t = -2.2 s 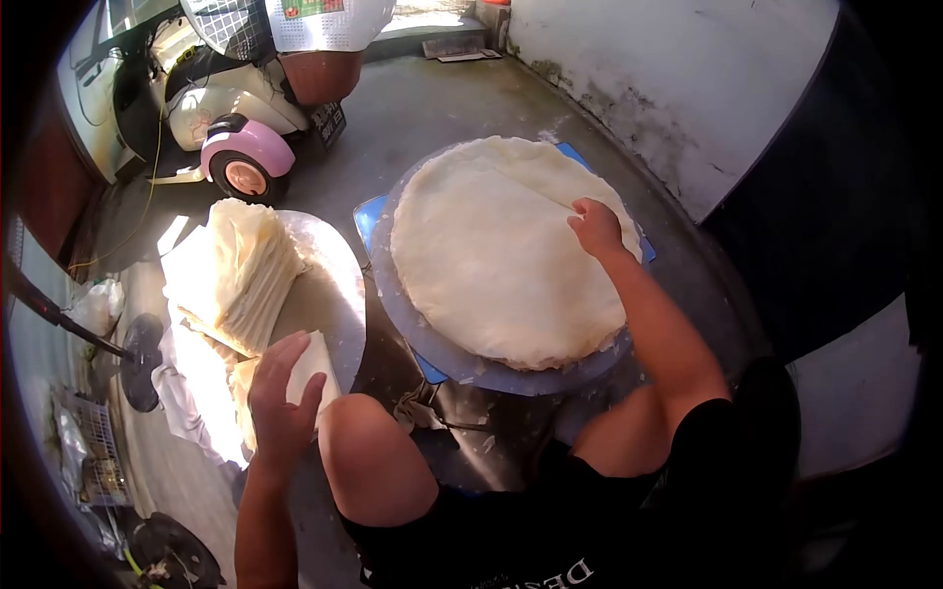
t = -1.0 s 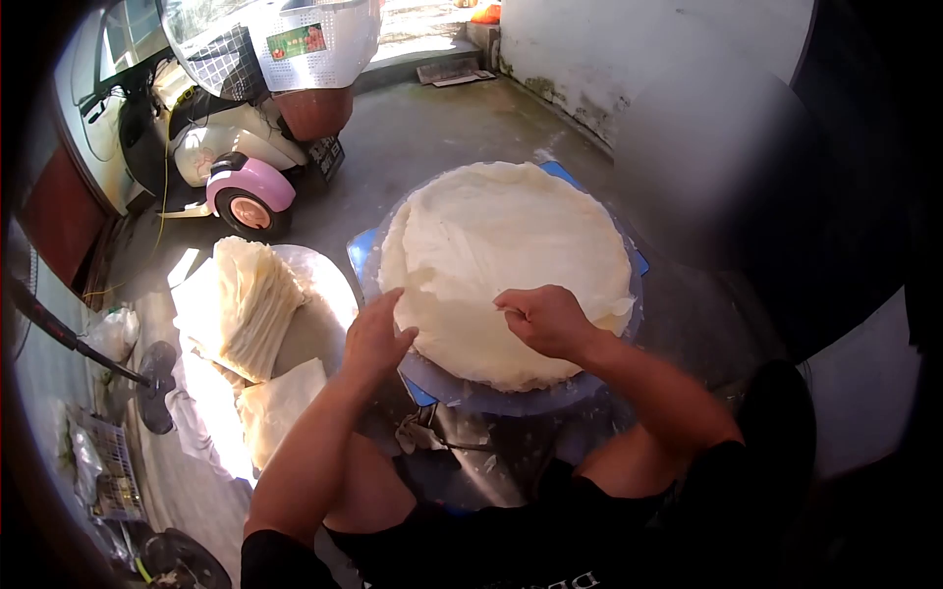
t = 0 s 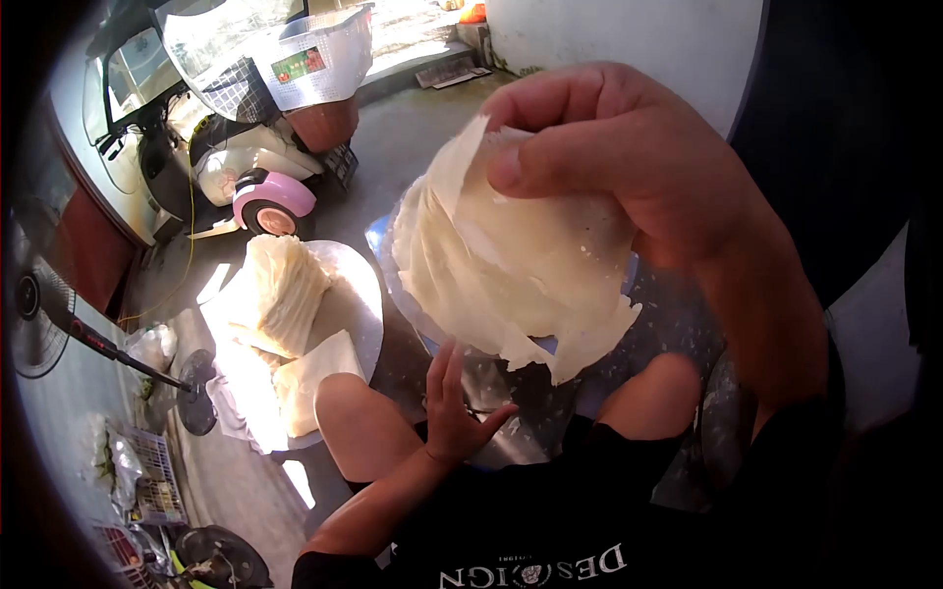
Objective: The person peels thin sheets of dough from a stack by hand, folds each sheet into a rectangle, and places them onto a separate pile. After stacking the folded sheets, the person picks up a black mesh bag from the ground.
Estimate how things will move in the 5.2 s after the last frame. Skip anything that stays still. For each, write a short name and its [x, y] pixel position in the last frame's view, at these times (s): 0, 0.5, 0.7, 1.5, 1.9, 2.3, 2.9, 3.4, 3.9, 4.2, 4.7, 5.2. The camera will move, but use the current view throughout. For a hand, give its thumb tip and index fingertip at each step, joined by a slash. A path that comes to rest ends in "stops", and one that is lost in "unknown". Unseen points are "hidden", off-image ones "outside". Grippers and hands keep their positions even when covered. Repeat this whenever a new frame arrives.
thin pale dough sheet: [516, 258] [560, 275] [495, 193] [514, 254] [513, 257] [511, 247] [517, 255] [512, 224] [506, 168] [512, 254] [526, 259] [533, 257]
left hand: [512, 405]/[456, 345] [405, 324]/[405, 308] [344, 161]/[354, 149] [428, 329]/[439, 323] [413, 290]/[420, 288] [415, 272]/[406, 260] [412, 300]/[391, 287] [368, 226]/[372, 227] [357, 197]/[353, 192] [404, 293]/[394, 282] [498, 215]/[497, 192] [513, 218]/[514, 211]
right hand: [499, 183]/[471, 169] [586, 67]/[572, 78] [617, 43]/[613, 47] [634, 288]/[634, 282] [627, 233]/[631, 238] [608, 238]/[613, 238] [624, 267]/[629, 261] [643, 198]/[636, 190] [638, 153]/[634, 152] [627, 252]/[627, 248] stops

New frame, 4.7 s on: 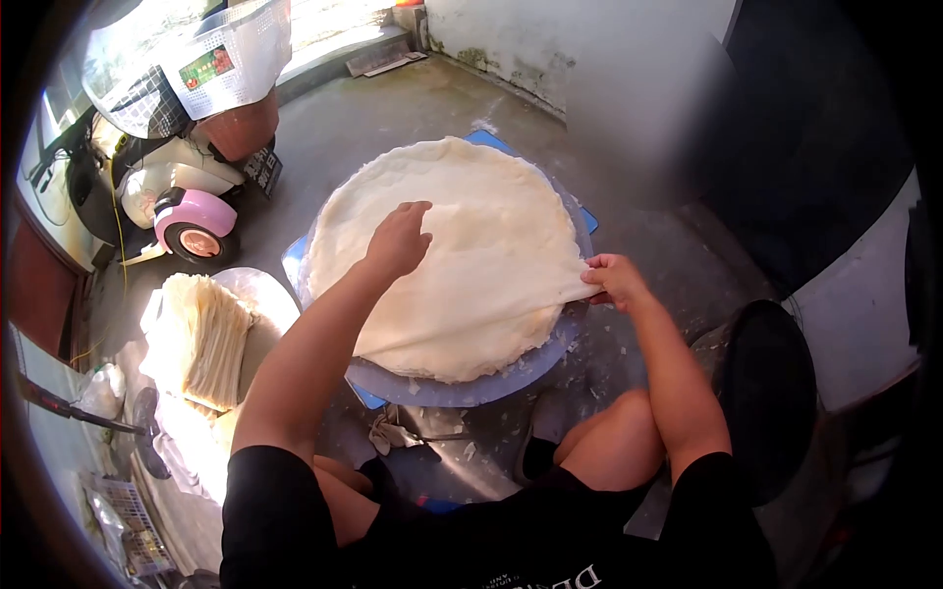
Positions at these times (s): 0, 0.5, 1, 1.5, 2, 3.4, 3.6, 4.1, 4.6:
thin pale dough sheet: [464, 283] [470, 286] [487, 287] [434, 289] [424, 283] [455, 263] [471, 271] [466, 272] [458, 271]
left hand: [427, 238]/[425, 208] [447, 236]/[447, 228] [472, 243]/[478, 224] [525, 353]/[520, 321] [480, 352]/[461, 314] [502, 305]/[495, 297] [470, 286]/[465, 268] [449, 267]/[429, 236] [390, 364]/[381, 332]
right hand: [581, 274]/[581, 268] [579, 271]/[578, 267] [580, 270]/[579, 268] [451, 285]/[447, 273] [460, 270]/[465, 238] [423, 373]/[426, 346] [441, 364]/[440, 348] [497, 304]/[504, 298] [496, 286]/[507, 272]

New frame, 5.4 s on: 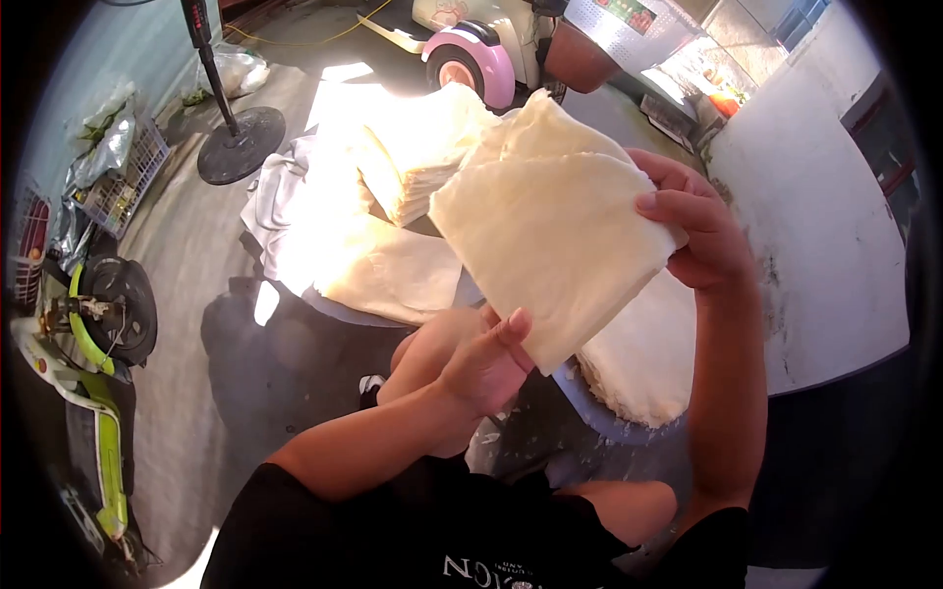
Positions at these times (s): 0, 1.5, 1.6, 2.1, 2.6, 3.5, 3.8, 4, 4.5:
thin pale dough sheet: [553, 236] [407, 269] stops
thin pale dough sheet: [645, 350] [645, 350] [645, 350] [645, 350] [645, 350] [645, 350] [645, 350] [645, 350] [695, 296]
left hand: [522, 307]/[558, 283] [402, 316]/[396, 300] [398, 288]/[395, 248] [406, 291]/[396, 243] [413, 230]/[383, 209] [416, 219]/[383, 208] [394, 212]/[368, 201] [457, 202]/[450, 179] [654, 392]/[655, 380]
right hand: [643, 199]/[595, 159] [492, 241]/[495, 233] [533, 243]/[533, 235] [696, 329]/[694, 327] [695, 360]/[691, 357] [684, 375]/[682, 374] [700, 373]/[701, 369] [714, 364]/[720, 356] [709, 281]/[713, 273]

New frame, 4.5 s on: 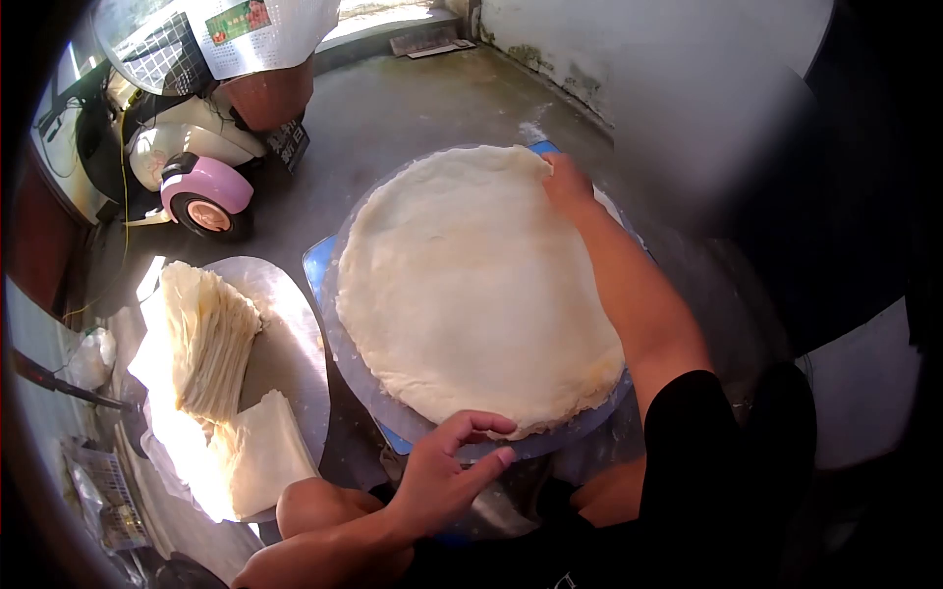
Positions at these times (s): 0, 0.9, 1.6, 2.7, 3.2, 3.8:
thin pale dough sheet: [474, 287] [468, 289] [474, 289] [477, 287] [473, 361] [498, 482]
left hand: [510, 457]/[508, 429] [518, 481]/[522, 451] [523, 487]/[528, 457] [520, 484]/[524, 453] [439, 393]/[429, 370] [369, 390]/[324, 351]
right hand: [545, 173]/[544, 160] [542, 175]/[541, 156] [543, 176]/[541, 161] [551, 199]/[550, 192] [514, 335]/[492, 332] [622, 550]/[600, 559]

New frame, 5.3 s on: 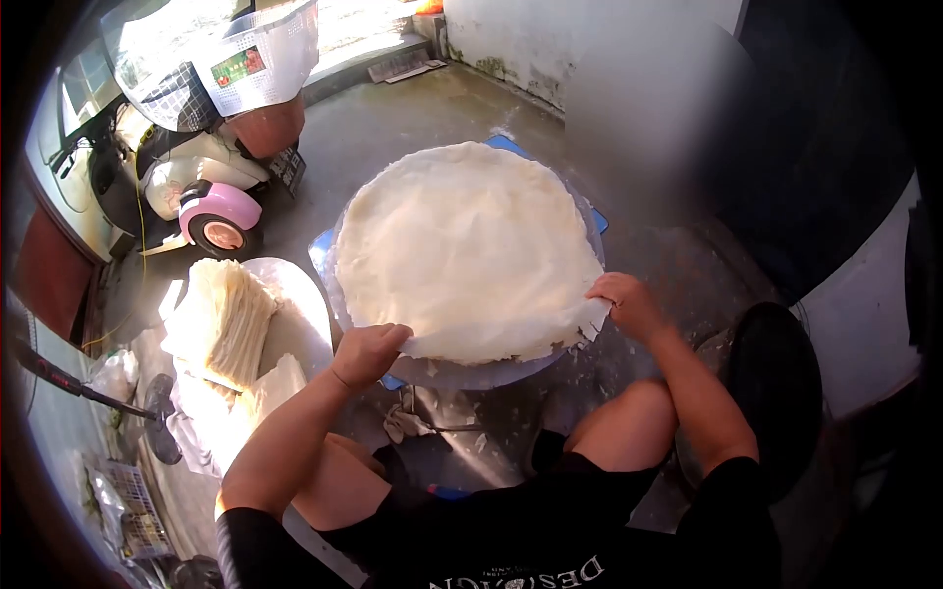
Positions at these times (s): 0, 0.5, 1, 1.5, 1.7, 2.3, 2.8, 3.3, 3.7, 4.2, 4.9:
thin pale dough sheet: [471, 280] [474, 267] [474, 264] [466, 268] [463, 267] [437, 276] [442, 270] [449, 269] [444, 271] [474, 249] [481, 254]
left hand: [399, 346]/[407, 335] [395, 241]/[397, 236] [386, 312]/[389, 291] [511, 333]/[516, 295] [541, 339]/[543, 295] [529, 345]/[532, 312] [506, 339]/[500, 306] [442, 329]/[434, 322] [362, 321]/[366, 329] [513, 286]/[508, 279] [473, 295]/[455, 262]
right hand: [602, 298]/[592, 293] [595, 245]/[596, 247] [590, 270]/[594, 266] [599, 272]/[599, 266] [601, 249]/[595, 245] [463, 267]/[461, 262] [497, 219]/[489, 214] [501, 215]/[495, 206] [515, 225]/[508, 209] [511, 243]/[514, 259] [528, 273]/[539, 270]

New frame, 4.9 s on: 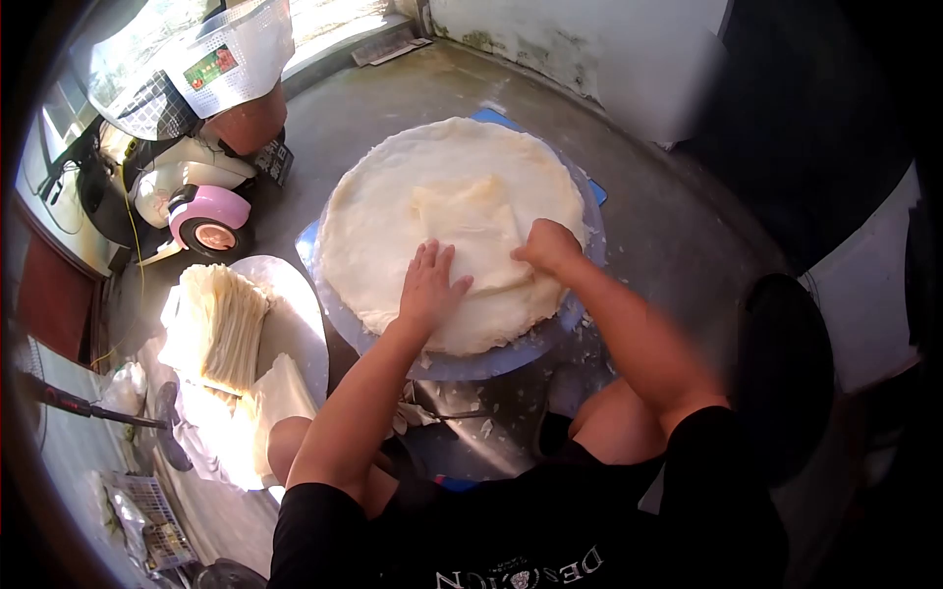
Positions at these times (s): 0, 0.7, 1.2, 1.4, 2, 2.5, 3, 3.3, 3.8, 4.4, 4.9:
thin pale dough sheet: [471, 236] [385, 234] [237, 416] [248, 441] [278, 416] stops
thin pale dough sheet: [376, 221] [376, 221] [376, 221] [376, 221] [376, 221] [376, 221] [376, 221] [376, 221] [437, 230] stops
left hand: [464, 281]/[444, 246] [335, 398]/[330, 368] [247, 475]/[251, 448] [245, 484]/[245, 466] [284, 435]/[290, 430] [272, 450]/[273, 444] [351, 309]/[358, 293] [422, 274]/[432, 268] [417, 283]/[427, 278] [416, 289]/[424, 285] [410, 234]/[411, 228]
right hand: [522, 253]/[534, 248] [389, 212]/[379, 204] [197, 386]/[195, 385] [204, 402]/[205, 405] [269, 360]/[268, 352] [281, 325]/[280, 313] [566, 208]/[568, 191] [569, 197]/[571, 194] [555, 189]/[561, 190] [517, 176]/[517, 176] [449, 208]/[441, 192]

